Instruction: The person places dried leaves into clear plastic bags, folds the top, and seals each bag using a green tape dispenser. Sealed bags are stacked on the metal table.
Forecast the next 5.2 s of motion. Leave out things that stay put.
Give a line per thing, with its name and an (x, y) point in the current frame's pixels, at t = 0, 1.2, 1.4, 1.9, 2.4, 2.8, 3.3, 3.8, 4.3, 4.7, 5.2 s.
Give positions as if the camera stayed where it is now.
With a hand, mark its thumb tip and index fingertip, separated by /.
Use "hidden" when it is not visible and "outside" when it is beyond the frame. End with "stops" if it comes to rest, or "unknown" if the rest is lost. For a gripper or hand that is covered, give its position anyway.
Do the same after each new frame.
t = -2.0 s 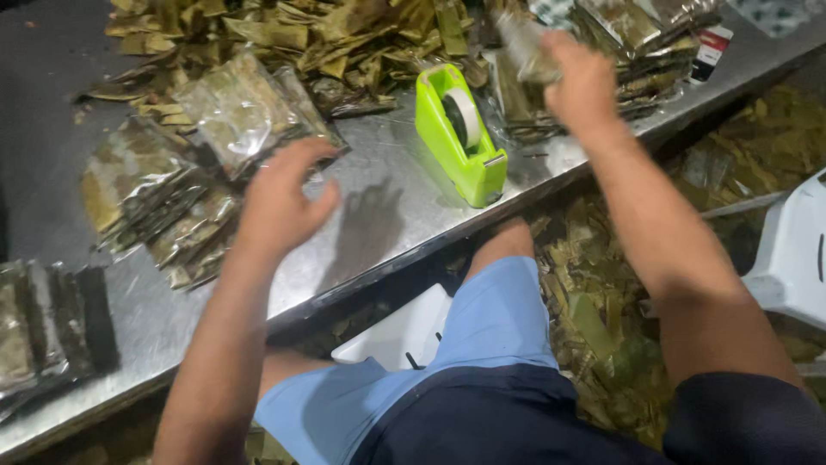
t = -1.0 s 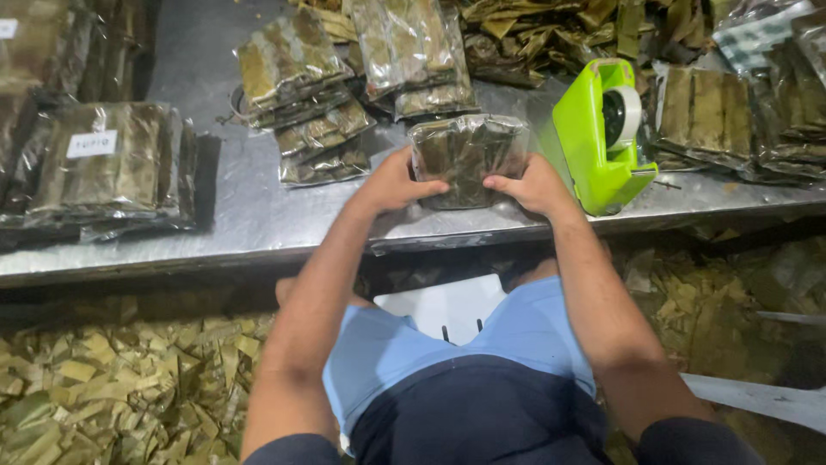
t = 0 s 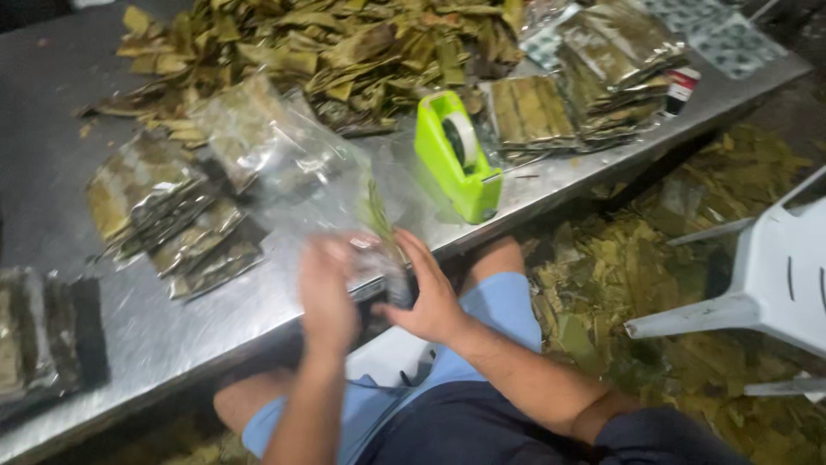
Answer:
clear plastic bag of leaf-wrapped pieces: (377, 232) (358, 231) (362, 231) (356, 224) (351, 233) (351, 229) (347, 228) (343, 222) (388, 239) (386, 248) (359, 214)
left hand: (341, 246)/(355, 244) (352, 317)/(370, 287) (345, 326)/(363, 295) (339, 312)/(347, 294) (311, 225)/(303, 228) (297, 214)/(300, 212) (322, 211)/(297, 195) (325, 231)/(313, 218) (328, 272)/(294, 245) (364, 258)/(369, 243) (363, 227)/(351, 222)
right hand: (388, 306)/(404, 243) (419, 294)/(394, 282) (427, 297)/(404, 286) (414, 289)/(393, 280) (365, 188)/(372, 194) (359, 189)/(368, 191) (353, 190)/(374, 194) (429, 239)/(417, 232) (414, 263)/(410, 237) (462, 188)/(458, 178) (478, 160)/(479, 169)

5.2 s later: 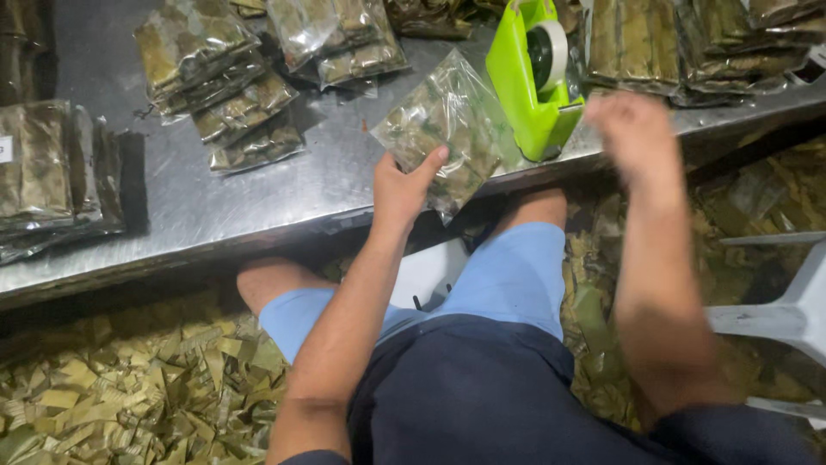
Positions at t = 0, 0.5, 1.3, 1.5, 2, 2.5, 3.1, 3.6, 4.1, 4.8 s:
clear plastic bag of leaf-wrapped pieces: (441, 133) (457, 122) (455, 139) (461, 136) (452, 134) (437, 142) (433, 151) (437, 156) (444, 182) (474, 212)
left hand: (444, 147)/(430, 140) (454, 149)/(436, 142) (453, 154)/(435, 145) (459, 157)/(438, 145) (446, 157)/(430, 148) (433, 161)/(417, 154) (424, 169)/(415, 154) (421, 170)/(412, 154) (424, 187)/(421, 168) (435, 204)/(456, 190)
right hand: (589, 105)/(586, 115) (479, 196)/(500, 205) (556, 162)/(557, 176) (509, 174)/(510, 185) (613, 70)/(598, 87) (553, 176)/(550, 188) (522, 190)/(538, 197) (591, 125)/(589, 137) (514, 194)/(526, 194) (496, 220)/(482, 205)

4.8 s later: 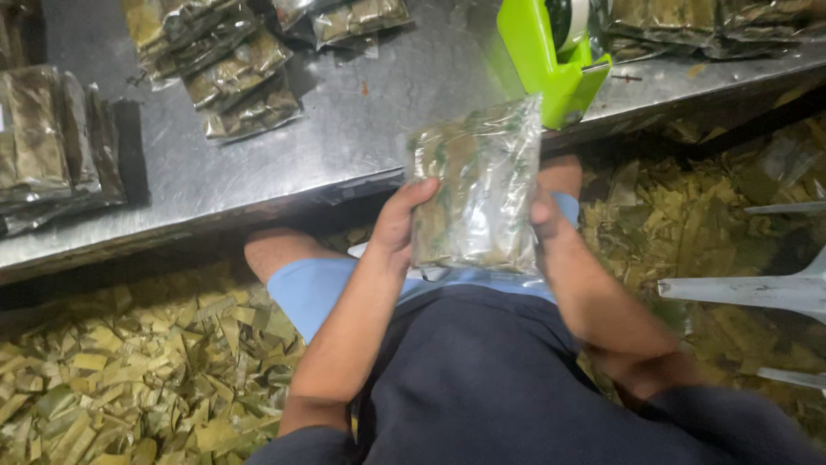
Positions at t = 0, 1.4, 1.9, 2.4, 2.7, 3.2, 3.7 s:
clear plastic bag of leaf-wrapped pieces: (474, 190) (428, 133) (461, 186) (442, 188) (436, 162) (431, 156) (461, 198)
left hand: (430, 182)/(454, 166) (393, 155)/(394, 132) (404, 238)/(427, 194) (423, 207)/(424, 186) (420, 190)/(416, 171) (419, 183)/(410, 160) (432, 208)/(441, 189)
right hand: (497, 198)/(483, 182) (474, 215)/(545, 123) (496, 179)/(499, 138) (594, 61)/(591, 77) (575, 148)/(575, 159) (490, 180)/(498, 197) (503, 231)/(498, 217)

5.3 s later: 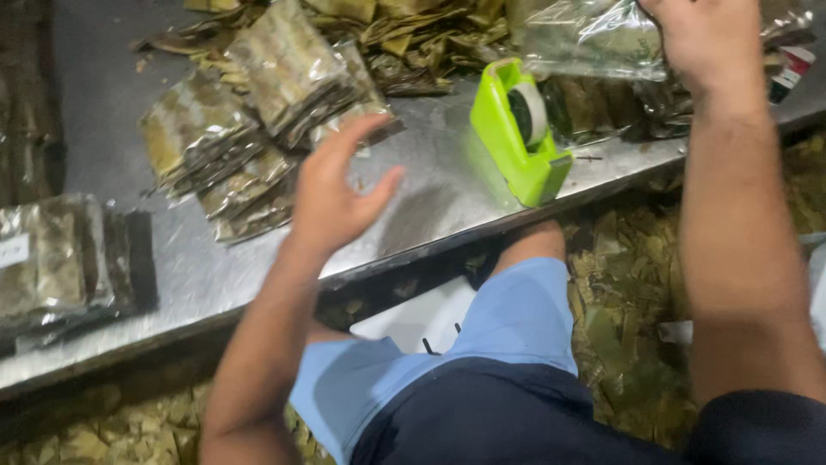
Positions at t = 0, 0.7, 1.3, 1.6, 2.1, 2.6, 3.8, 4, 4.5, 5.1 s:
clear plastic bag of leaf-wrapped pieces: hidden (341, 210) (383, 186) (384, 180) (387, 180) (379, 193) (401, 202) (402, 208) (402, 226) (447, 303)
left hand: (397, 173)/(381, 119) (385, 290)/(375, 234) (386, 247)/(393, 215) (379, 257)/(390, 224) (377, 262)/(388, 236) (353, 214)/(365, 219) (380, 187)/(354, 165) (396, 205)/(369, 180) (383, 250)/(367, 218) (380, 312)/(409, 283)

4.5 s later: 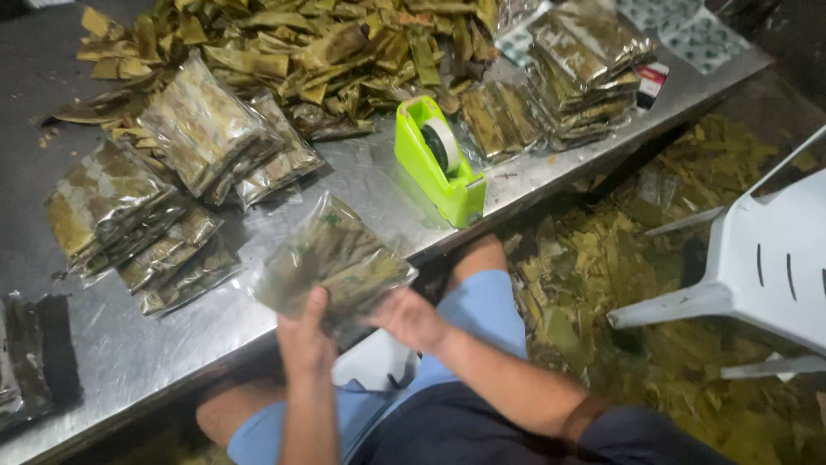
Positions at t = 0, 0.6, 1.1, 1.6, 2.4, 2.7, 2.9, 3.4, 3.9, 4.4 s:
clear plastic bag of leaf-wrapped pieces: (334, 265) (392, 329) (387, 343) (355, 316) (339, 236) (343, 230) (335, 230) (340, 224) (323, 234) (326, 235)
left hand: (321, 291)/(303, 263) (330, 354)/(356, 320) (359, 351)/(356, 326) (336, 338)/(333, 317) (330, 250)/(322, 233) (335, 242)/(326, 226) (331, 244)/(325, 229) (338, 242)/(329, 233) (319, 249)/(307, 234) (325, 251)/(315, 238)
right hand: (401, 302)/(367, 273) (429, 335)/(406, 312) (479, 227)/(485, 212) (455, 224)/(474, 210) (452, 141)/(459, 154) (459, 146)/(463, 155) (464, 172)/(468, 179) (392, 264)/(402, 263) (453, 127)/(456, 141) (442, 220)/(445, 224)

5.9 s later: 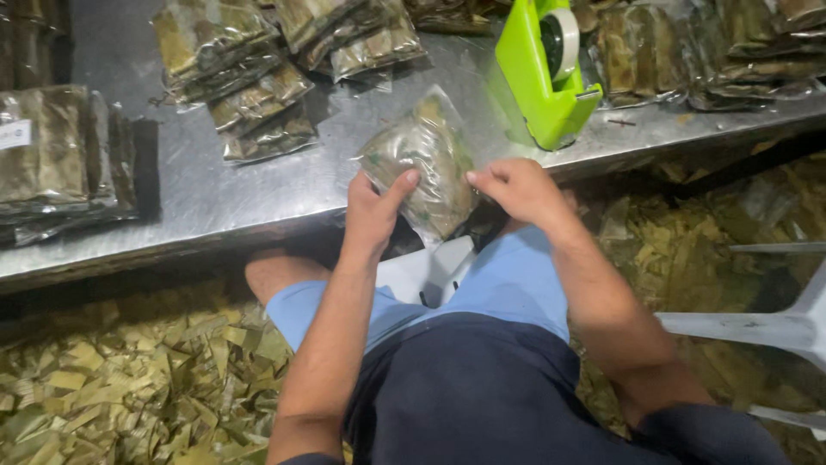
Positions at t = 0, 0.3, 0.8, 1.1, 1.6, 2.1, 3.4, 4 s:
clear plastic bag of leaf-wrapped pieces: (419, 164) (420, 165) (424, 169) (424, 178) (422, 190) (470, 193) (437, 161) (427, 152)
left hand: (413, 173)/(405, 154) (402, 178)/(399, 159) (401, 176)/(398, 158) (400, 180)/(400, 161) (387, 185)/(399, 162) (425, 184)/(446, 178) (413, 170)/(416, 150) (395, 181)/(399, 153)
right hand: (474, 180)/(491, 192) (604, 80)/(597, 99) (577, 147)/(578, 159) (527, 212)/(543, 207) (492, 210)/(496, 211) (485, 196)/(461, 180) (489, 222)/(521, 151) (487, 199)/(508, 153)

